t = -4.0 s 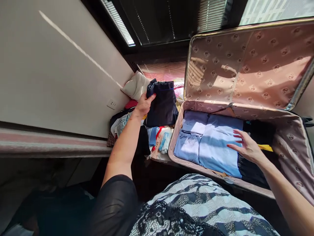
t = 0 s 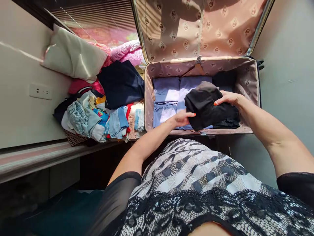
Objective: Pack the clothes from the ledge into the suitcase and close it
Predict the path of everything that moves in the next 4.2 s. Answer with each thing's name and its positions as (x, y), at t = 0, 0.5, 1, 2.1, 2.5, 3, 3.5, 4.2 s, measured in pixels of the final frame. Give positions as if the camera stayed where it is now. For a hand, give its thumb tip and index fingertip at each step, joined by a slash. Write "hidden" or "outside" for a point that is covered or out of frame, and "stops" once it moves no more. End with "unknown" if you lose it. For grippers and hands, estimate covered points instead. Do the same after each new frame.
black folded shorts: (205, 106) (212, 116) (224, 117) stops
navy folded garment: (121, 84) (121, 84) (121, 84) (121, 84) (121, 84) (121, 84) (118, 81) (125, 66)
left hand: (197, 117)/(199, 111) (182, 119)/(181, 117) (188, 119)/(187, 117) (134, 114)/(133, 112) (116, 111)/(111, 107) (115, 101)/(107, 98) (113, 93)/(109, 92) (108, 87)/(110, 74)
right hand: (212, 106)/(209, 101) (217, 117)/(212, 115) (223, 112)/(223, 110) unknown

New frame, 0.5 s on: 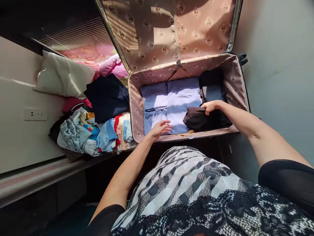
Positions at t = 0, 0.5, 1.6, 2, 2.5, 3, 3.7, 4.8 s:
black folded shorts: (202, 118) (215, 117) stops
navy folded garment: (108, 97) (108, 97) (108, 97) (108, 97) (108, 97) (104, 95) (98, 83) (195, 97)
left hand: (171, 124)/(171, 122) (176, 124)/(175, 122) (119, 126)/(119, 125) (104, 124)/(100, 121) (104, 115)/(96, 112) (99, 108)/(96, 107) (80, 106)/(85, 93) (188, 95)/(179, 90)
right hand: (208, 118)/(203, 116) (214, 111)/(215, 110) unknown

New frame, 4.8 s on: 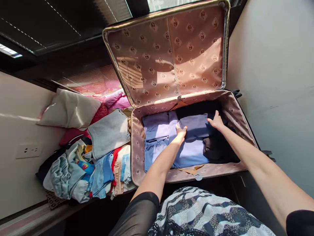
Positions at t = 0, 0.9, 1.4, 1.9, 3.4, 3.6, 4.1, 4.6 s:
light gray folded garment: (109, 132) (109, 132) (109, 132) (115, 129) (117, 206) (154, 151) (158, 125) (158, 123)
left hand: (190, 125)/(181, 120) (135, 135)/(133, 126) (112, 149)/(112, 135) (103, 132)/(98, 124) (89, 218)/(112, 170) (136, 141)/(133, 129) (163, 135)/(157, 123) (162, 137)/(160, 129)
right hand: (205, 118)/(212, 110) (192, 127)/(193, 117) (169, 145)/(172, 136) (160, 155)/(163, 147) unknown

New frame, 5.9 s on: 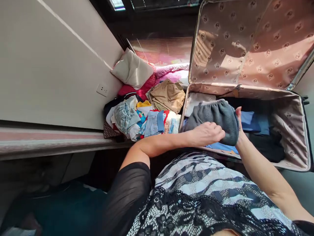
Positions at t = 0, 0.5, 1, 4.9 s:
dark gray sweatpants: (213, 120) (201, 124) (197, 131) (197, 127)
khaki garment: (167, 96) (167, 96) (167, 96) (235, 136)
left hand: (214, 131)/(217, 131) (206, 142)/(210, 137) (195, 145)/(200, 131) unknown
right hand: (229, 108)/(211, 116) (209, 126)/(209, 125) (200, 137)/(203, 132) (228, 154)/(225, 154)

